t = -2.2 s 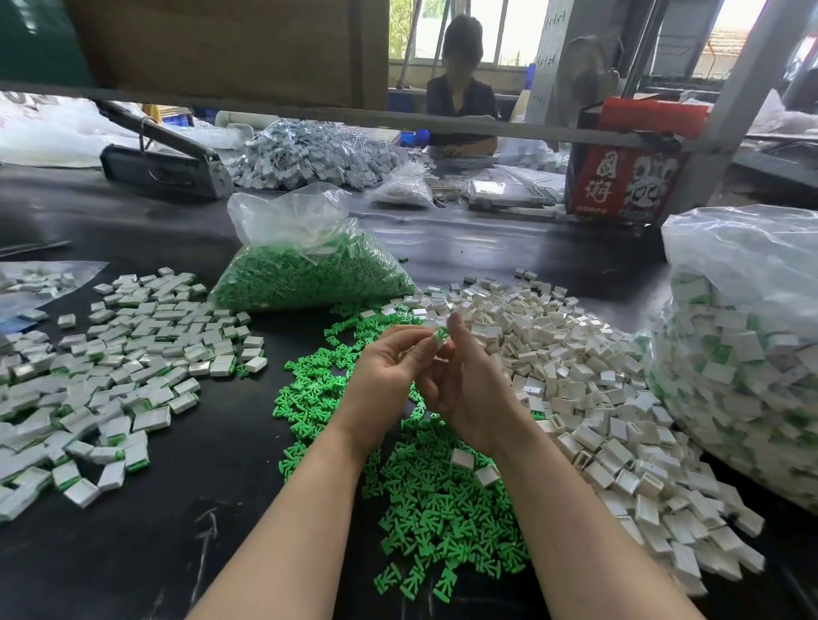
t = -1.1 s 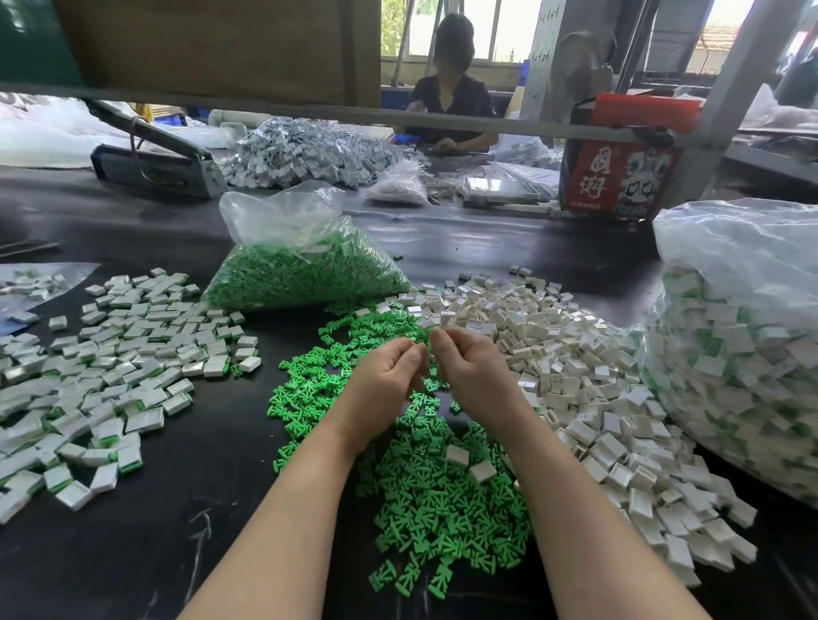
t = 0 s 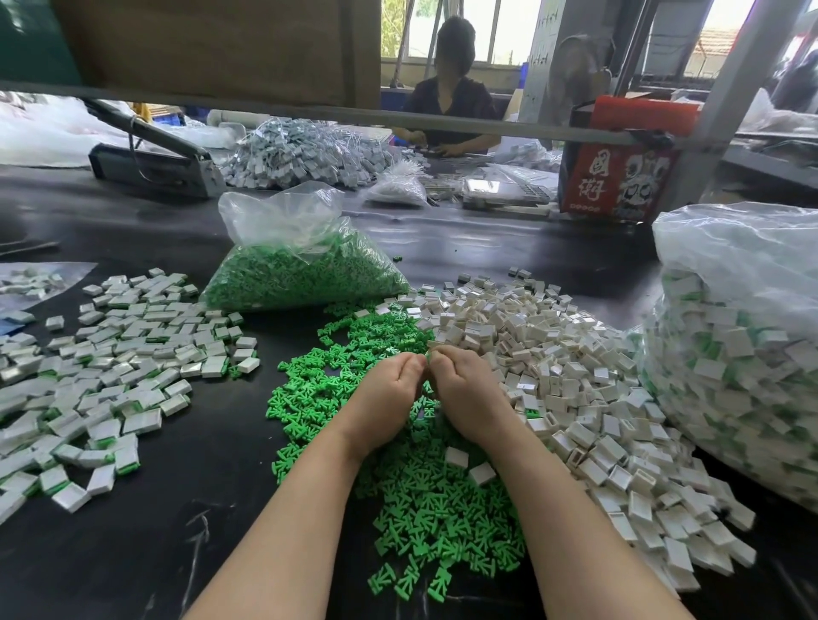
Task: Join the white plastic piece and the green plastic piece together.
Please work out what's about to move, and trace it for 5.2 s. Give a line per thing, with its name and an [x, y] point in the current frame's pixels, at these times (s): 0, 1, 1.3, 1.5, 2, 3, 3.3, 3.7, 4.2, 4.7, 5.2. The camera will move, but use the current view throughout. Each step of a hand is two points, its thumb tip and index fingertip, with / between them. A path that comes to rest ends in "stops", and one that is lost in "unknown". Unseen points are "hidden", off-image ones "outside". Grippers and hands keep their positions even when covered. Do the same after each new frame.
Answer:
white plastic piece: hidden [426, 354] [421, 357] [423, 357] [425, 350] [427, 337] [417, 331] hidden hidden hidden hidden
left hand: [421, 354]/[437, 377] [432, 348]/[431, 381] [426, 355]/[444, 379] [424, 353]/[436, 377] [420, 350]/[440, 361] [427, 337]/[446, 334] [422, 345]/[438, 354] [422, 347]/[442, 352] [425, 353]/[446, 355] [425, 353]/[448, 354] [418, 345]/[433, 359]
right hand: [434, 355]/[435, 385] [430, 347]/[425, 372] [428, 348]/[425, 373] [430, 349]/[424, 372] [425, 349]/[422, 377] [431, 323]/[408, 360] [417, 332]/[393, 359] [416, 339]/[398, 355] [413, 341]/[399, 356] [413, 346]/[399, 356] [414, 329]/[397, 372]

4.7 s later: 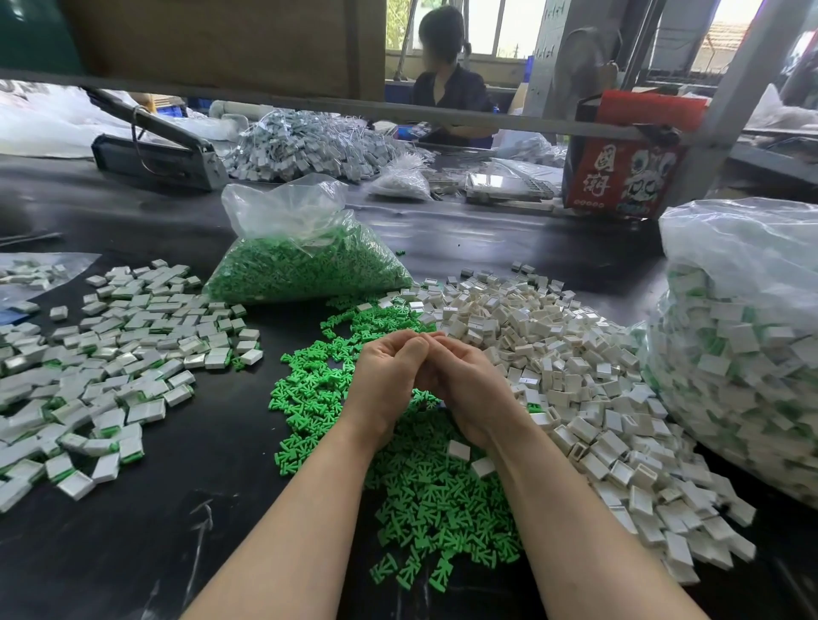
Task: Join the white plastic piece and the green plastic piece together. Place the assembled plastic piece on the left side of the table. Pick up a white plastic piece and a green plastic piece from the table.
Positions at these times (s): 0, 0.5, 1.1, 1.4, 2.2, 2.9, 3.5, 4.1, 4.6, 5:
white plastic piece: hidden hidden [296, 330] [293, 326] [284, 315] stops
green plastic clip: hidden hidden hidden hidden hidden hidden [439, 326] [437, 322] [428, 326] [424, 334]
left hand: [428, 347]/[451, 347] [422, 339]/[436, 352] [292, 330]/[294, 331] [230, 343]/[221, 345] [408, 350]/[415, 340] [419, 346]/[409, 314] [416, 335]/[400, 316] [426, 326]/[430, 315] [422, 332]/[426, 327] [421, 337]/[418, 348]
right hand: [416, 339]/[402, 349] [417, 322]/[400, 365] [453, 329]/[445, 347] [450, 347]/[445, 348] [459, 343]/[462, 337] [423, 373]/[427, 369] [446, 332]/[438, 322] [442, 322]/[442, 313] [430, 326]/[434, 319] [431, 332]/[425, 344]

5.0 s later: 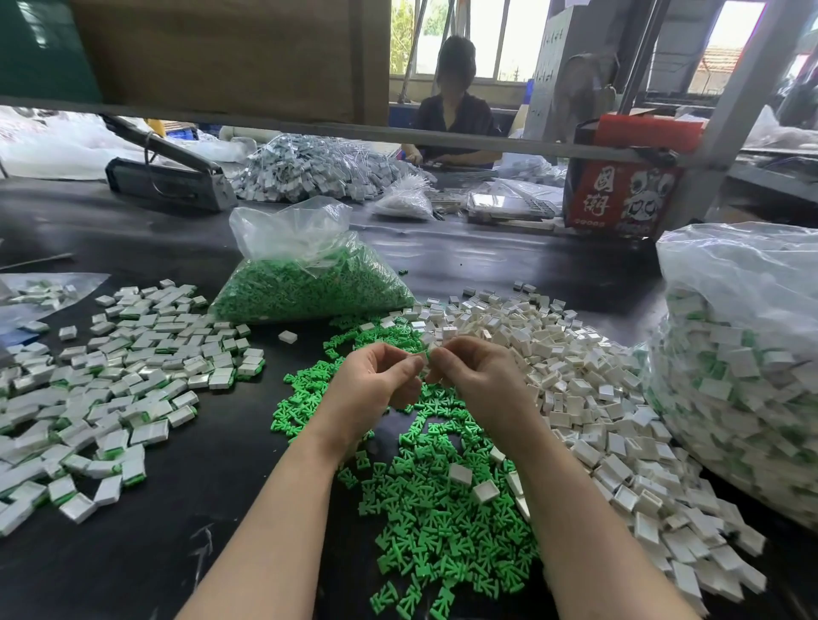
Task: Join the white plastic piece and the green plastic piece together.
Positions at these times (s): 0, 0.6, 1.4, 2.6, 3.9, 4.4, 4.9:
left hand: [422, 358]/[420, 369] [424, 365]/[431, 390] [436, 374]/[452, 396] [430, 366]/[438, 392] [425, 360]/[437, 380] [425, 366]/[430, 392] [430, 365]/[434, 392]
right hand: [432, 354]/[427, 366] [430, 357]/[432, 393] [436, 359]/[431, 393] [442, 357]/[442, 390] [437, 352]/[434, 381] [438, 371]/[437, 395] [436, 351]/[436, 379]

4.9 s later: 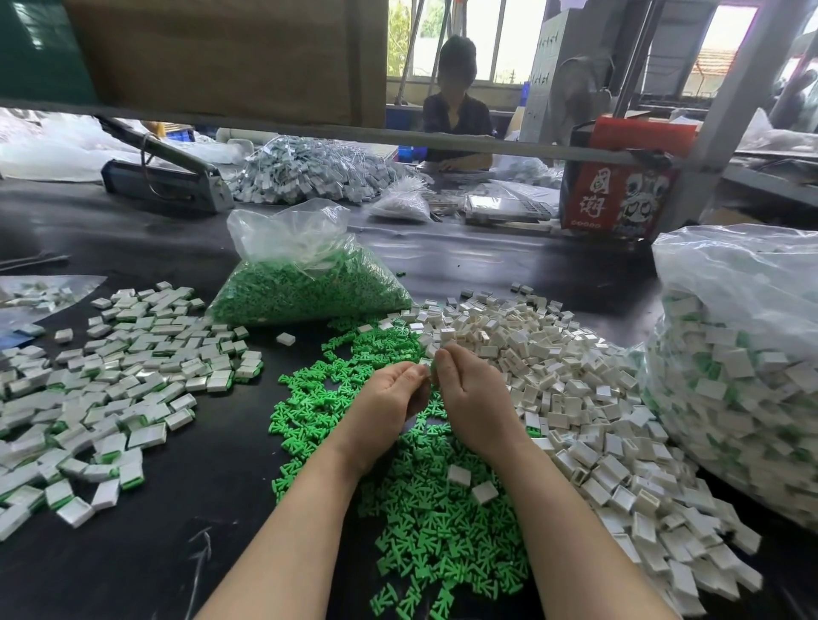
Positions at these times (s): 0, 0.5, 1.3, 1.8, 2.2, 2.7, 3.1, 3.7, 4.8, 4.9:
left hand: [428, 367]/[432, 393] [424, 366]/[440, 387] [429, 369]/[439, 397] [428, 381]/[429, 410] [427, 377]/[430, 401] [428, 373]/[429, 404] [430, 375]/[447, 397] [435, 377]/[451, 399] [423, 362]/[440, 389] [429, 364]/[445, 388]
right hand: [435, 352]/[435, 380] [436, 350]/[427, 380] [433, 359]/[427, 406] [430, 360]/[433, 408] [434, 360]/[436, 399] [427, 355]/[429, 408] [420, 364]/[432, 414] [424, 368]/[435, 412] [431, 345]/[426, 369] [426, 350]/[421, 373]

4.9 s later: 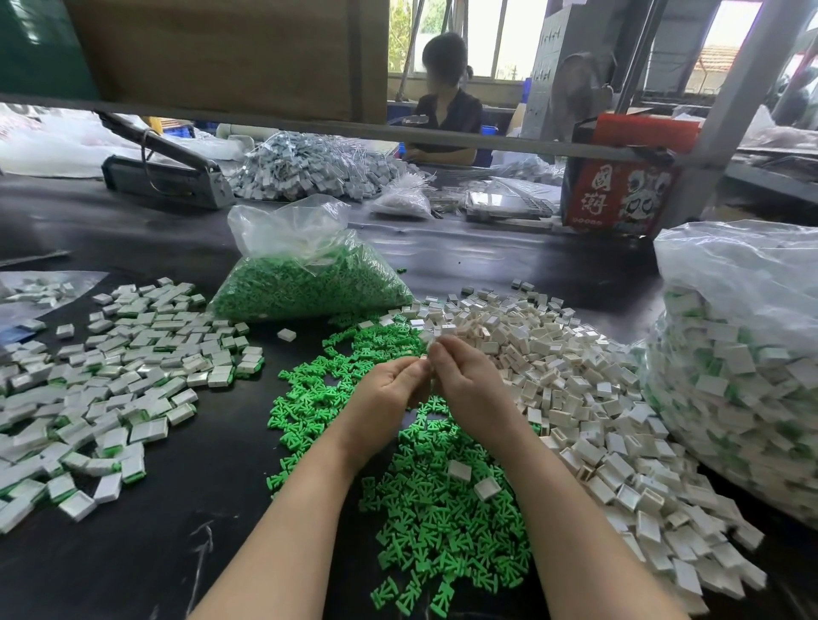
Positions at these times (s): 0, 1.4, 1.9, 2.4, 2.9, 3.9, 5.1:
left hand: [430, 360]/[446, 384] [419, 359]/[436, 385] [421, 373]/[423, 406] [421, 373]/[426, 401] [421, 367]/[423, 392] [430, 365]/[436, 365] [433, 361]/[438, 369]
right hand: [427, 346]/[422, 369] [426, 353]/[419, 379] [417, 383]/[416, 389] [417, 387]/[421, 400] [428, 366]/[427, 375] [429, 338]/[400, 373] [433, 339]/[402, 376]

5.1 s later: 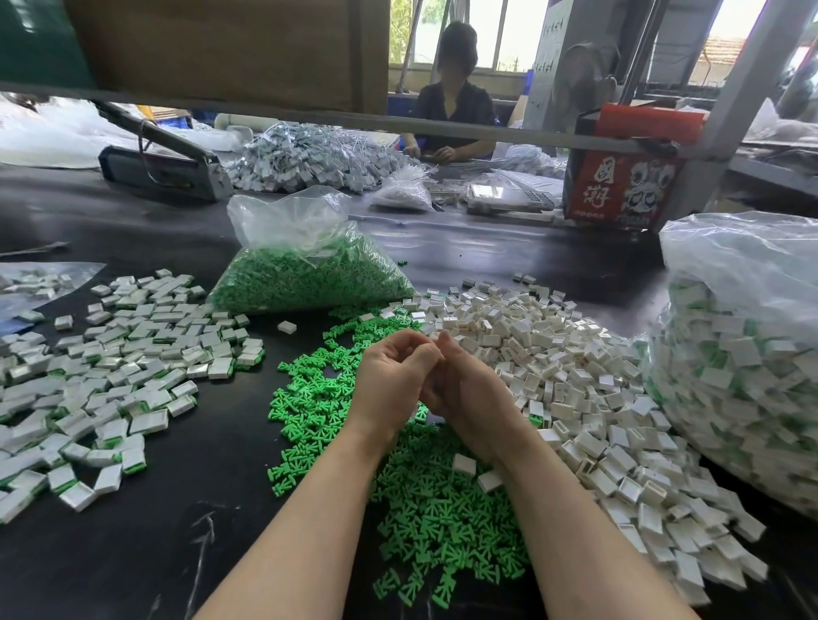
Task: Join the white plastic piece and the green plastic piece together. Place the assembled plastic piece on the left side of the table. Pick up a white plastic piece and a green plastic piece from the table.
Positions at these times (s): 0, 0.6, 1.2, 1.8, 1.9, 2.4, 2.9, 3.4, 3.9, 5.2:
white plastic piece: hidden [441, 346] [435, 344] hidden hidden hidden [440, 341] hidden hidden [234, 373]
left hand: [435, 353]/[440, 361] [443, 349]/[448, 345] [438, 348]/[446, 353] [443, 348]/[444, 359] [443, 349]/[446, 360] [448, 349]/[448, 359] [442, 346]/[448, 345] [326, 346]/[317, 341] [267, 344]/[263, 333] [415, 369]/[418, 371]
right hand: [435, 331]/[404, 368] [444, 335]/[426, 362] [437, 332]/[407, 358] [424, 341]/[411, 370] [424, 340]/[410, 370] [422, 343]/[409, 369] [439, 338]/[406, 354] [448, 336]/[437, 364] [457, 353]/[455, 348] [415, 396]/[417, 381]

